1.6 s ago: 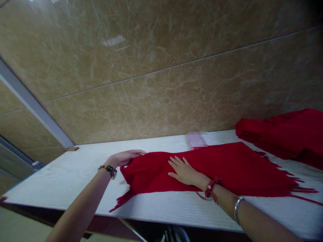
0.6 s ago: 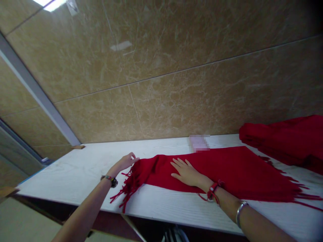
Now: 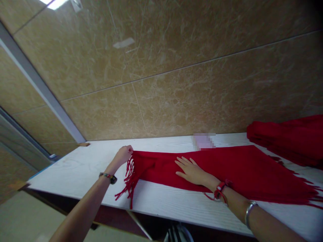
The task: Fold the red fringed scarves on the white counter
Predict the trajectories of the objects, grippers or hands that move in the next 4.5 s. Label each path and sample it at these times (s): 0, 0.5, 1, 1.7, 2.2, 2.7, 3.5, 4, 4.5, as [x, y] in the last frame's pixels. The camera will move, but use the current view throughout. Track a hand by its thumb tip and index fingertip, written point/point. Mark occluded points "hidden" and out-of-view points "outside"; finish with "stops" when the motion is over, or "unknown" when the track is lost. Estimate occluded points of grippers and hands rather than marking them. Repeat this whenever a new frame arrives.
left hand: [132, 154]/[134, 155] [140, 149]/[142, 145] [145, 173]/[155, 164] [146, 160]/[153, 157] [161, 171]/[164, 163] [156, 166]/[160, 165] [157, 164]/[159, 165] [146, 162]/[150, 163] [141, 165]/[143, 164]
right hand: [176, 173]/[175, 162] [176, 173]/[174, 161] [174, 182]/[164, 173] [176, 174]/[169, 164] [177, 165]/[174, 163] [177, 169]/[174, 167] [178, 167]/[177, 167] [166, 169]/[166, 170] [168, 166]/[167, 167]

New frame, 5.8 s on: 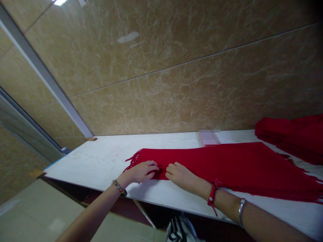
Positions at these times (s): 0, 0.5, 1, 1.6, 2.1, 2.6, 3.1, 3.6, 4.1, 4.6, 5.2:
left hand: [153, 172]/[159, 171] [159, 165]/[165, 164] [154, 160]/[155, 155] [157, 154]/[157, 148] [155, 153]/[155, 148] [156, 153]/[155, 148] [155, 154]/[154, 149] [149, 167]/[155, 164] [130, 166]/[135, 164] [123, 171]/[128, 163] [124, 163]/[129, 161]
right hand: [170, 177]/[169, 178] [170, 180]/[169, 181] [171, 180]/[169, 182] [172, 181]/[169, 182] [171, 177]/[167, 165] [178, 165]/[179, 154] unknown

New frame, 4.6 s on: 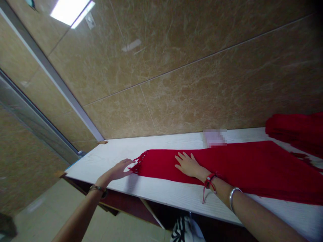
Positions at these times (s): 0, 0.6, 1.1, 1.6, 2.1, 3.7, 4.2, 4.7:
left hand: [131, 171]/[135, 163] [131, 164]/[136, 162] [128, 164]/[135, 162] [124, 165]/[130, 161] [124, 167]/[131, 160] [136, 157]/[137, 154] [142, 152]/[140, 152] [140, 164]/[145, 161]

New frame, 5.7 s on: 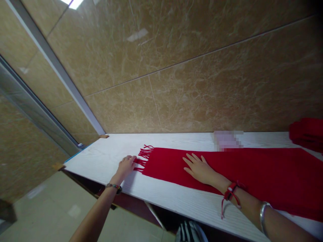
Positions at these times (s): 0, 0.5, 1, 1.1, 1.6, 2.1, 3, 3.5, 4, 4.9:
right hand: [185, 168]/[184, 158] [157, 183]/[152, 172] [157, 159]/[155, 158] [157, 158]/[156, 159] [154, 159]/[155, 164] [155, 161]/[153, 164] [156, 160]/[154, 162] [157, 157]/[155, 159] [157, 155]/[155, 157] [149, 172]/[146, 172]

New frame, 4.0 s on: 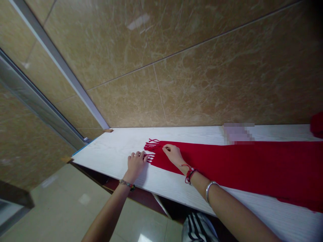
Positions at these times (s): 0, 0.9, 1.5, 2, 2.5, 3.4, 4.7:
red fringed scarf: [242, 167] [240, 168] [234, 166] [231, 168] [230, 168] hidden [239, 167]
left hand: [148, 156]/[146, 153] [145, 150]/[149, 147] [153, 153]/[157, 151] [151, 149]/[155, 145] [149, 148]/[150, 143] unknown
right hand: [164, 148]/[162, 151] [156, 165]/[152, 165] [158, 163]/[157, 156] [157, 158]/[156, 149] [156, 156]/[156, 149] [164, 152]/[165, 144] [167, 151]/[167, 145]

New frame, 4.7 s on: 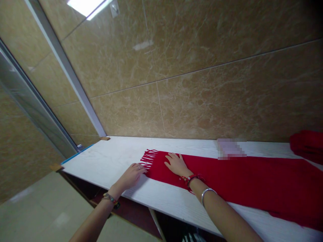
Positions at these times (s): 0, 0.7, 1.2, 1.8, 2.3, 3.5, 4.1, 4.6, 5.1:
left hand: [137, 174]/[145, 174] [149, 155]/[154, 155] [148, 152]/[153, 151] [153, 155]/[154, 151] [154, 159]/[153, 154] [183, 158]/[185, 156] [189, 155]/[190, 155] [185, 154]/[184, 154] [187, 149]/[184, 151]
right hand: [166, 163]/[166, 157] [166, 163]/[165, 157] [166, 162]/[165, 157] [166, 162]/[165, 157] [164, 161]/[165, 155] [204, 192]/[199, 183] [189, 188]/[190, 190] [184, 183]/[185, 184] [190, 181]/[188, 182]

